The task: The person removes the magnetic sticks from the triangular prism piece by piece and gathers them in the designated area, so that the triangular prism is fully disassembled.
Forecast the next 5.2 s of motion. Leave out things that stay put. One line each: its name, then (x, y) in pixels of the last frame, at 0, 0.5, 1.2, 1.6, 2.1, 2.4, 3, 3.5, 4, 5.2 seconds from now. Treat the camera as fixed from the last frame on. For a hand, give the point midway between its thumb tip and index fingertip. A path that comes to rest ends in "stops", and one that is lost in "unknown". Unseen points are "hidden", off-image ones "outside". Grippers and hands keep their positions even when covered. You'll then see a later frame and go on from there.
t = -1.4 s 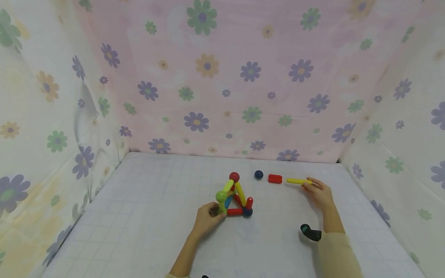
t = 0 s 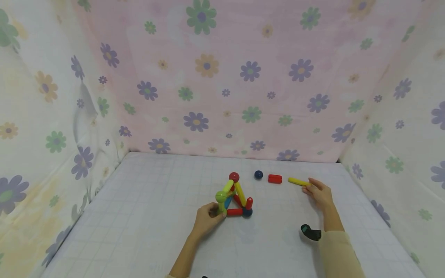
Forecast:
magnetic stick-and-ball structure: (234, 198) (234, 198) (233, 197) (229, 197) (223, 191) stops
short red magnetic stick: (250, 203) (250, 203) (250, 203) (243, 204) (237, 203) (232, 207) (235, 208) (235, 209) (235, 209) (247, 201)
short lime-green magnetic stick: (229, 186) (229, 186) (229, 186) (226, 182) (222, 175) stops
long yellow magnetic stick: (241, 194) (241, 194) (241, 194) (238, 193) (233, 191) (229, 190) stops
left hand: (228, 212) (228, 212) (226, 211) (219, 206) (225, 208) (228, 208) stops
right hand: (313, 183) (303, 182) (256, 199) (244, 204) (238, 206) (235, 209) (240, 211) (240, 212) (241, 211) (253, 204)

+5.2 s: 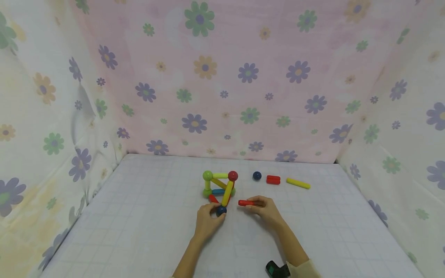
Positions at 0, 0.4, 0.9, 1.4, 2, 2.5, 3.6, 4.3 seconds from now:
short red magnetic stick: (246, 202) (269, 192) (274, 186) stops
red magnetic ball: (233, 176) (233, 176) (233, 176) (233, 176) (233, 176) (235, 178) (240, 185) (240, 186)
short lime-green magnetic stick: (220, 175) (220, 175) (220, 175) (220, 175) (220, 175) (222, 177) (229, 178) (229, 179)
right hand: (251, 205) (273, 193) (282, 186) (283, 184) (284, 187) (254, 183) (242, 185) (240, 185)

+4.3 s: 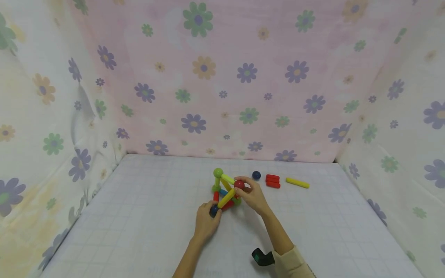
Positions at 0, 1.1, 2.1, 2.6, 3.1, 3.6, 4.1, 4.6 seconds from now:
magnetic stick-and-ball structure: (224, 192) (225, 193) (224, 192) (224, 193) (224, 192) (223, 194) (223, 204) (224, 205)
red magnetic ball: (239, 185) (242, 184) (260, 185) (256, 187) stops
short lime-green magnetic stick: (228, 178) (229, 178) (229, 178) (229, 178) (229, 178) (228, 178) (226, 185) (226, 188)
long yellow magnetic stick: (227, 198) (228, 199) (228, 199) (228, 199) (228, 199) (228, 200) (231, 209) (233, 207)
left hand: (224, 208) (224, 210) (224, 209) (224, 209) (224, 209) (223, 212) (224, 215) (220, 187)
right hand: (239, 184) (242, 185) (259, 184) (258, 186) (261, 185) (251, 179) (230, 186) (229, 190)

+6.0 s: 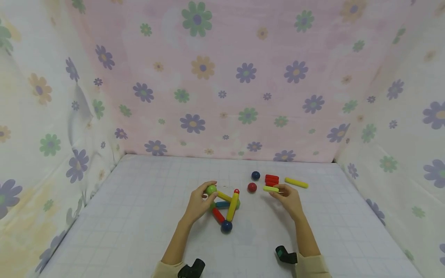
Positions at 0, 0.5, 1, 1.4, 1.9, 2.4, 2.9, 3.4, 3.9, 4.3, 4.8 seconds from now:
magnetic stick-and-ball structure: (223, 207) (223, 207) (223, 208) (224, 208) (224, 207) (223, 207) (223, 207) (220, 202) (217, 195) stops
long yellow magnetic stick: (232, 208) (232, 208) (232, 208) (232, 208) (232, 208) (232, 208) (232, 207) (230, 207) (223, 202) (224, 204) (223, 200)
left hand: (221, 189) (221, 189) (221, 189) (221, 189) (221, 189) (219, 187) (225, 208) (231, 218) (218, 208) stops
right hand: (276, 190) (280, 191) (281, 190) (284, 189) (269, 187) (242, 195) (237, 197) (237, 200) (231, 199) stops

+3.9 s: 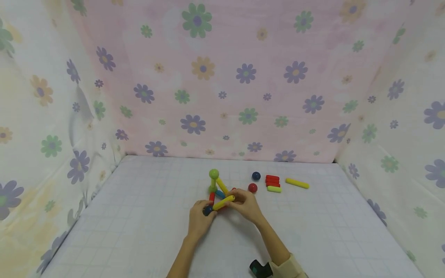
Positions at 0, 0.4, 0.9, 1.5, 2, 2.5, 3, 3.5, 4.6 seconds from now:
long yellow magnetic stick: (224, 202) (224, 204) (223, 201) (243, 197) (278, 191) (294, 189) stops
right hand: (232, 200) (231, 203) (232, 202) (254, 198) (289, 192) (305, 191) (310, 189) (311, 189) (304, 185)

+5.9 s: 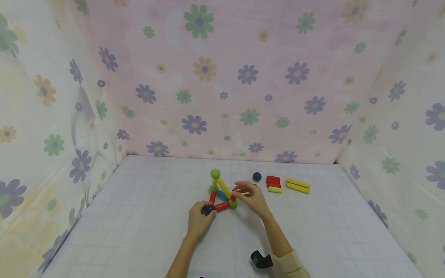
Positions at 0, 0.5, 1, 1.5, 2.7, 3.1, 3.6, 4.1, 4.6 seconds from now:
magnetic stick-and-ball structure: (220, 196) (220, 196) (220, 196) (215, 194) (209, 193) stops
short red magnetic stick: (234, 195) (236, 194) (243, 200) (237, 206) (229, 207) (234, 205) (261, 196) (279, 194) (277, 193)
right hand: (238, 189) (237, 194) (246, 201) (242, 208) (233, 210) (237, 207) (267, 197) (286, 194) (287, 192)

